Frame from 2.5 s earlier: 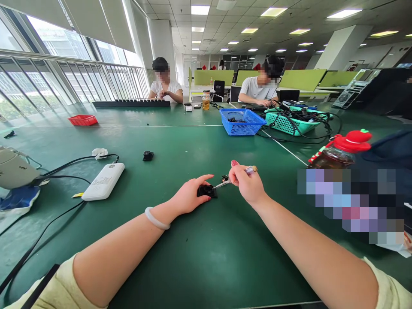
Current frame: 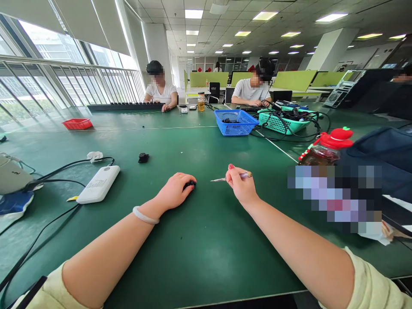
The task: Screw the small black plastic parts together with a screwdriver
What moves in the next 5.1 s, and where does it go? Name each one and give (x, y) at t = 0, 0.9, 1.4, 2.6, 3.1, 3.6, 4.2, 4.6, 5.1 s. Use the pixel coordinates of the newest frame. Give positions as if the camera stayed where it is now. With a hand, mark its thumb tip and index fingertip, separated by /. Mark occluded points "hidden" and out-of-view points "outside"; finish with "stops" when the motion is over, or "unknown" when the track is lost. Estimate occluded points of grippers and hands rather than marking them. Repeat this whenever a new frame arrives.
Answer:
small screwdriver with clear handle: (233, 178) (229, 180) (229, 180) stops
black plastic housing: (190, 184) (149, 171) (139, 170) (126, 182) stops
left hand: (192, 185)/(196, 184) (151, 173)/(154, 169) (139, 171)/(136, 164) (124, 165)/(124, 161) (120, 169)/(126, 165) (122, 174)/(130, 169) (124, 174)/(130, 170) (128, 172)/(130, 168) (123, 175)/(126, 171)
right hand: (229, 165)/(230, 184) (223, 169)/(226, 187) (221, 171)/(226, 188) (220, 172)/(224, 189) stops

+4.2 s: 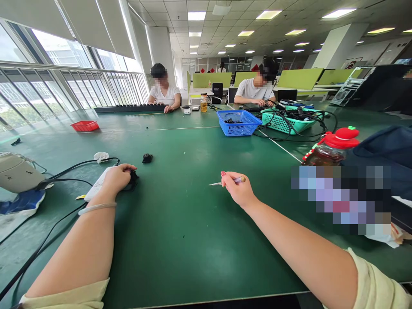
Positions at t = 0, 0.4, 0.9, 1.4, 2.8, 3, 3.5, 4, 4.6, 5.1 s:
left hand: (129, 174)/(135, 171) (133, 172)/(135, 168) (128, 175)/(131, 171) (130, 175)/(132, 171) (138, 167)/(124, 178) (141, 170)/(128, 177) (141, 175)/(126, 177) (136, 190)/(127, 188) (141, 174)/(129, 175) (143, 175)/(133, 176)

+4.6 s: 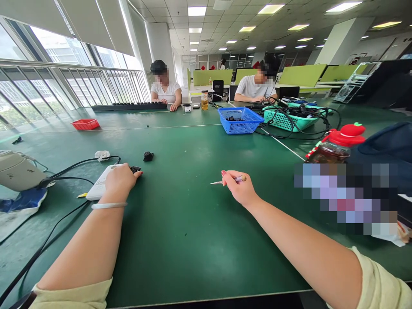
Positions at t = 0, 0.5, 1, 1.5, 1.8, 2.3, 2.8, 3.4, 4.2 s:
small screwdriver with clear handle: (229, 180) (229, 181) (222, 183) (224, 197) (215, 216) (229, 191) (223, 203) (224, 192) (228, 191)
black plastic housing: (135, 172) (136, 173) (190, 177) (204, 190) stops
left hand: (141, 172)/(129, 173) (144, 173)/(134, 174) (194, 183)/(188, 175) (210, 194)/(209, 187) (205, 193)/(208, 186) (211, 197)/(209, 187) (209, 194)/(208, 187) (207, 197)/(208, 188) (207, 198)/(207, 180)
right hand: (222, 171)/(228, 188) (222, 171)/(228, 188) (219, 181)/(217, 190) (214, 194)/(221, 205) (204, 215)/(215, 216) (223, 180)/(225, 201) (212, 199)/(221, 211) (214, 188)/(219, 202) (221, 186)/(223, 197)

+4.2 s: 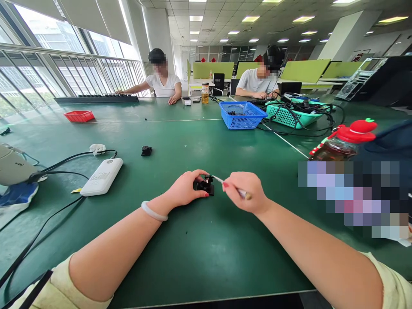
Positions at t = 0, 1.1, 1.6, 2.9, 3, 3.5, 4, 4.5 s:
small screwdriver with clear handle: (232, 188) (232, 170) (221, 181) (217, 180) (221, 178) (217, 179) (232, 167) (223, 167)
small black plastic insert: (209, 179) (209, 167) stops
left hand: (208, 195)/(208, 176) (208, 195)/(210, 170) (208, 194)/(211, 173) (210, 194)/(213, 178) (209, 195)/(213, 175) (209, 193)/(213, 174) (194, 177)/(194, 164) (199, 189)/(203, 168)
right hand: (225, 182)/(227, 194) (230, 165)/(233, 170) (212, 183)/(218, 184) (218, 181)/(211, 170) (221, 177)/(219, 165) (214, 181)/(212, 173) (232, 169)/(231, 173) (226, 168)/(231, 173)

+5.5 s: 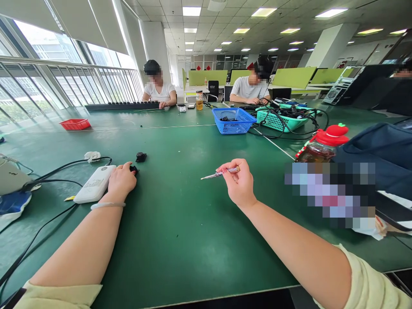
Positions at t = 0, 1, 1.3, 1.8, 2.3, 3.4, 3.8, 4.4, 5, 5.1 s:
left hand: (133, 172)/(130, 164) (123, 178)/(125, 173) (123, 163)/(127, 159) (128, 163)/(130, 160) (124, 168)/(128, 164) (126, 172)/(124, 165) (124, 185)/(122, 181) (135, 166)/(131, 161) (136, 166)/(128, 157) (137, 168)/(127, 158)

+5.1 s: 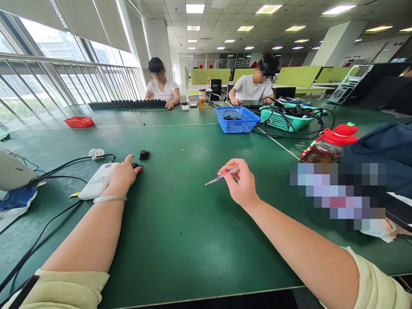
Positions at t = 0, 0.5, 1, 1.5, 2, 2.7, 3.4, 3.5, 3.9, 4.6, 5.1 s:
small screwdriver with clear handle: (223, 176) (222, 173) (217, 185) (208, 207) (213, 206) (225, 184) (219, 195) (220, 197) (212, 210) (222, 187) (217, 198)
black plastic housing: (136, 167) (182, 173) (200, 189) stops
left hand: (140, 166)/(131, 155) (182, 177)/(182, 158) (205, 194)/(205, 178) (200, 193)/(205, 186) stops
right hand: (224, 171)/(227, 167) (220, 171)/(223, 171) (217, 185)/(217, 188) (199, 211)/(207, 214) (200, 208)/(208, 213) (222, 173)/(225, 191) (211, 193)/(218, 205) (211, 194)/(219, 206) (200, 213)/(210, 219) (218, 179)/(217, 191) (208, 195)/(213, 206)

